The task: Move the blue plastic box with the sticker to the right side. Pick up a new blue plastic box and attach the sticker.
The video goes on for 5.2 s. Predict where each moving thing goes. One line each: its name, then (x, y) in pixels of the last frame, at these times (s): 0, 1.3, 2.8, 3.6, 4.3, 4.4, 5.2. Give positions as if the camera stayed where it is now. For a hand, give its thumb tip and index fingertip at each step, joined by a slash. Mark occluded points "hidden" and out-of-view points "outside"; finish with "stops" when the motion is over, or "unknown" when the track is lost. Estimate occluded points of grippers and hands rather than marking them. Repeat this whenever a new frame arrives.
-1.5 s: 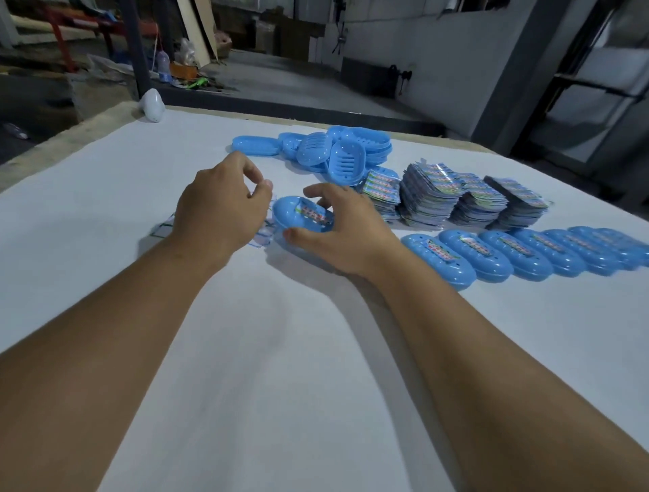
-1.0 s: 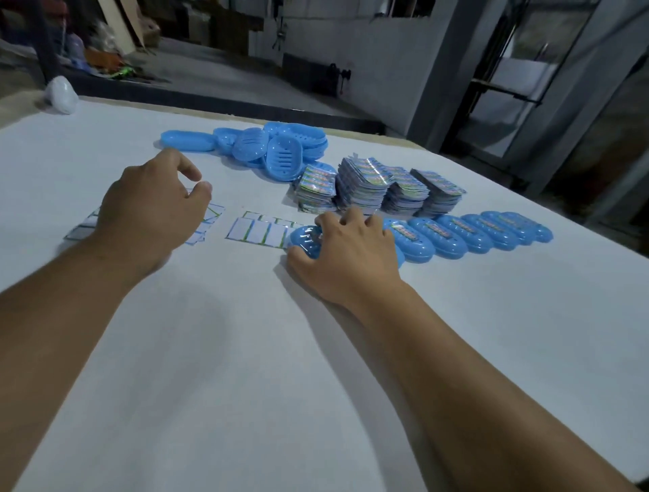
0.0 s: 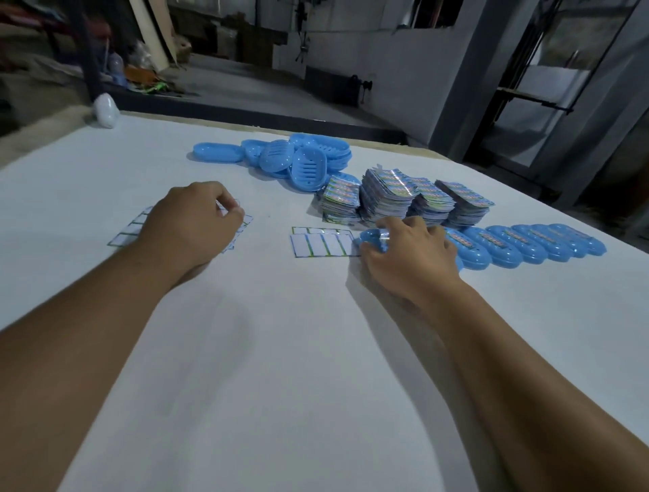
blue plastic soap box: (308, 168) (308, 168) hidden (296, 147) (250, 203) (246, 197) (255, 229)
left hand: (238, 206)/(232, 212) (207, 226)/(167, 202) (196, 191)/(186, 193) (200, 177)/(204, 183) (229, 186)/(226, 178) (225, 185)/(227, 183) (201, 226)/(164, 205)
right hand: (368, 239)/(380, 221) (257, 203)/(265, 196) (298, 174)/(301, 166) (307, 136)/(304, 153) (271, 169)/(265, 185) (245, 195)/(258, 178) (250, 229)/(264, 191)

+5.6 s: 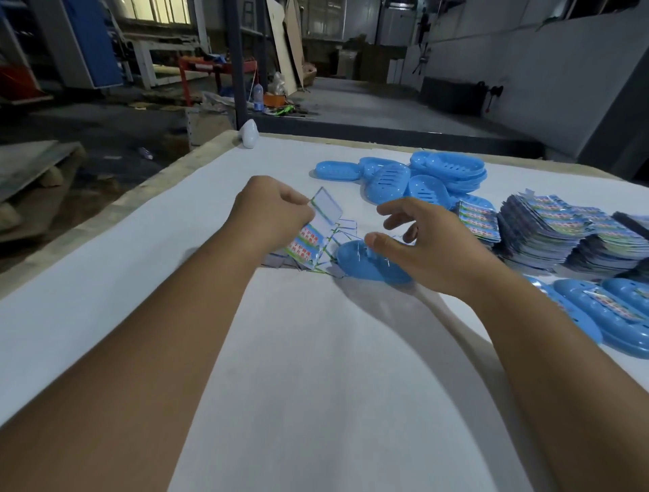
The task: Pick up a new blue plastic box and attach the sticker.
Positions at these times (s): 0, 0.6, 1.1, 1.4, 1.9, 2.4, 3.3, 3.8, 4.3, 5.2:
white sticker backing sheet: (315, 227) (371, 207) (374, 209) (375, 207) (370, 211) (367, 215) (365, 213) (366, 203) (364, 198) (371, 210)
colorful label sticker: (310, 237) (369, 216) (372, 219) (371, 217) hidden hidden hidden (363, 214) (361, 205) (353, 207)
colorful label sticker: (302, 253) (369, 238) (373, 240) (370, 239) hidden hidden hidden (360, 235) (357, 226) (365, 232)
left hand: (311, 206)/(310, 205) (347, 203)/(341, 185) (354, 214)/(347, 189) (361, 216)/(352, 193) (363, 220)/(358, 199) (361, 217)/(356, 205) (360, 219)/(353, 206) (347, 200)/(349, 193) (335, 200)/(351, 199) (348, 196)/(343, 207)
right hand: (366, 234)/(375, 208) (388, 210)/(391, 190) (385, 210)/(392, 192) (370, 218)/(378, 229) (371, 222)/(372, 240) (371, 223)/(376, 239) (365, 225)/(373, 243) (391, 213)/(382, 226) (381, 203)/(374, 224) (397, 217)/(387, 237)

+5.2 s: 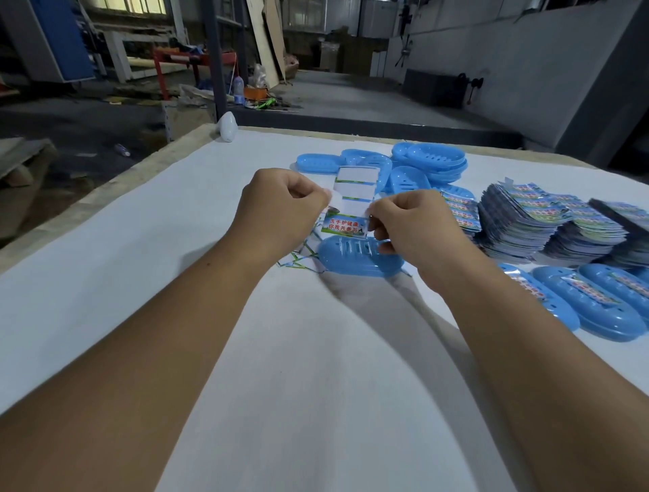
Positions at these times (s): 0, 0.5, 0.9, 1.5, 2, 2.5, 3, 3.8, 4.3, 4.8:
white sticker backing sheet: (351, 202) (350, 217) (309, 236) (285, 263) stops
colorful label sticker: (333, 200) (296, 171) (305, 152) (363, 221) (371, 225) (374, 212) (360, 205) (359, 239) stops
colorful label sticker: (345, 225) (348, 237) (310, 257) (282, 279) stops
left hand: (327, 188)/(322, 200) (284, 159)/(281, 173) (293, 139)/(285, 158) (364, 207)/(318, 165) (365, 211)/(320, 166) (334, 200)/(315, 193) (345, 202)/(333, 215) (347, 231)/(331, 248) (344, 236)/(322, 251) (345, 237)/(325, 250)
right hand: (378, 209)/(368, 230) (379, 220)/(373, 239) (341, 231)/(342, 258) (373, 221)/(375, 236) (373, 222)/(374, 233) (388, 205)/(398, 212) (377, 197)/(386, 215) (368, 234)/(397, 250) (365, 240)/(390, 250) (367, 241)/(392, 253)

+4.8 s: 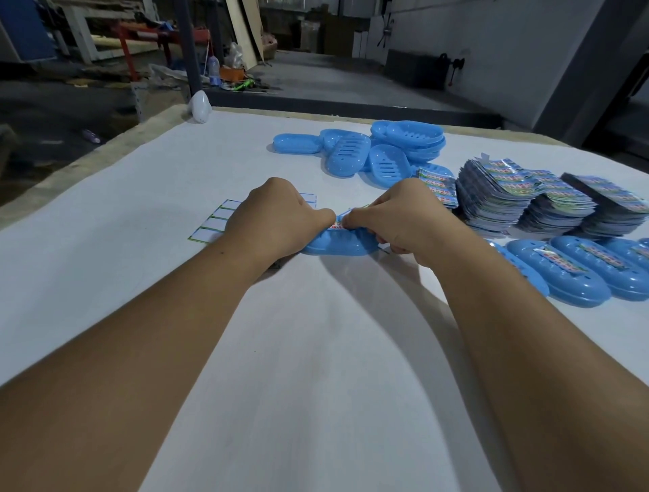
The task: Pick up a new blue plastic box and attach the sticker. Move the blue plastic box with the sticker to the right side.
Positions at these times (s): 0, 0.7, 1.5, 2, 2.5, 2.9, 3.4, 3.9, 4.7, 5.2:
blue plastic soap box: (339, 236) (340, 237) (335, 235) (406, 235) (452, 261) (484, 261) (516, 264) (527, 271) stops
colorful label sticker: (338, 221) (338, 221) (339, 220) (409, 234) hidden hidden hidden (524, 264) stops
left hand: (322, 216)/(302, 230) (335, 214)/(310, 227) (323, 196)/(301, 204) (315, 189)/(296, 200) (317, 189)/(301, 201) (316, 191)/(302, 205) (312, 192)/(298, 208) (289, 187)/(281, 200) (284, 222)/(251, 200) (280, 209)/(253, 195)
right hand: (345, 219)/(371, 232) (338, 218)/(374, 230) (324, 228)/(328, 198) (369, 238)/(404, 207) (408, 256)/(443, 236) (447, 252)/(471, 236) (478, 257)/(503, 234) (350, 202)/(358, 191) (357, 195)/(370, 187) (365, 194)/(377, 203)

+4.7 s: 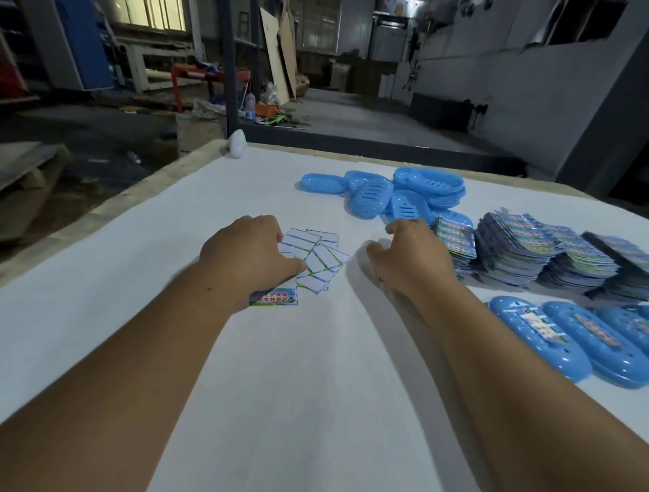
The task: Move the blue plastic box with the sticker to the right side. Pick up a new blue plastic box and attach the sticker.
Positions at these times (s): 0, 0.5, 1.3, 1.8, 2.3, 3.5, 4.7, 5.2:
blue plastic soap box: (410, 208) (407, 205) (372, 237) (359, 279) (347, 283) stops
white sticker backing sheet: (278, 286) (278, 286) (278, 286) (278, 286) (278, 286) (294, 243) (335, 216) (339, 219)
colorful label sticker: (275, 297) (275, 297) (275, 297) (275, 297) (275, 297) (291, 276) (332, 240) (332, 242)
left hand: (306, 261)/(278, 238) (304, 249)/(280, 233) (347, 270)/(342, 192) (358, 299)/(367, 234) (295, 228)/(280, 228) (318, 232)/(303, 218) (320, 227)/(315, 207) (318, 229)/(320, 222)
right hand: (377, 240)/(390, 232) (385, 238)/(395, 247) (408, 220)/(386, 210) (386, 228)/(389, 249) (340, 262)/(350, 250) (336, 247)/(342, 234) (353, 236)/(354, 222) (354, 237)/(352, 221)

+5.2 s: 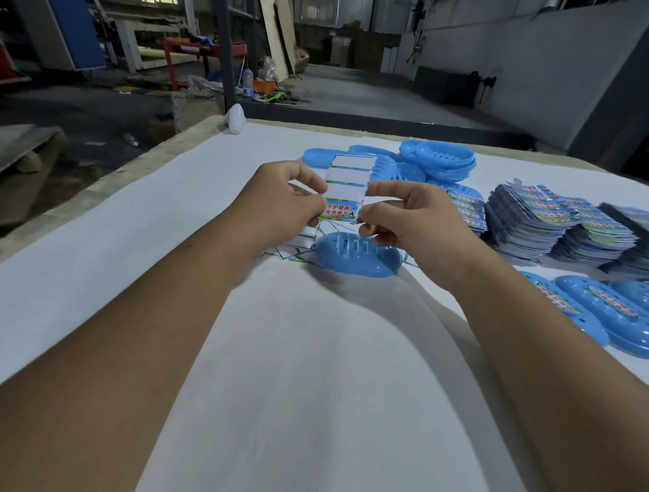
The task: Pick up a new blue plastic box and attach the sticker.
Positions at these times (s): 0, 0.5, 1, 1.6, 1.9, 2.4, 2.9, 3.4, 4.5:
white sticker backing sheet: (346, 188) (353, 187) (355, 197) (374, 194) (308, 202) (280, 245) (280, 245) (280, 245) hidden
colorful label sticker: (340, 210) (349, 211) (331, 210) (321, 178) (316, 160) (335, 191) (363, 217) (372, 212) (367, 227)
left hand: (323, 202)/(325, 193) (355, 201)/(342, 217) (316, 196)/(320, 213) (291, 179)/(289, 197) (304, 141)/(285, 163) (335, 174)/(297, 168) (369, 201)/(323, 169) (361, 212)/(322, 175) (366, 219)/(350, 237)
right hand: (360, 209)/(359, 192) (355, 209)/(358, 184) (372, 217)/(375, 196) (389, 216)/(394, 197) (330, 216)/(329, 197) (368, 199)/(362, 217) (370, 225)/(373, 236) (384, 208)/(395, 213) (370, 221)/(393, 242)

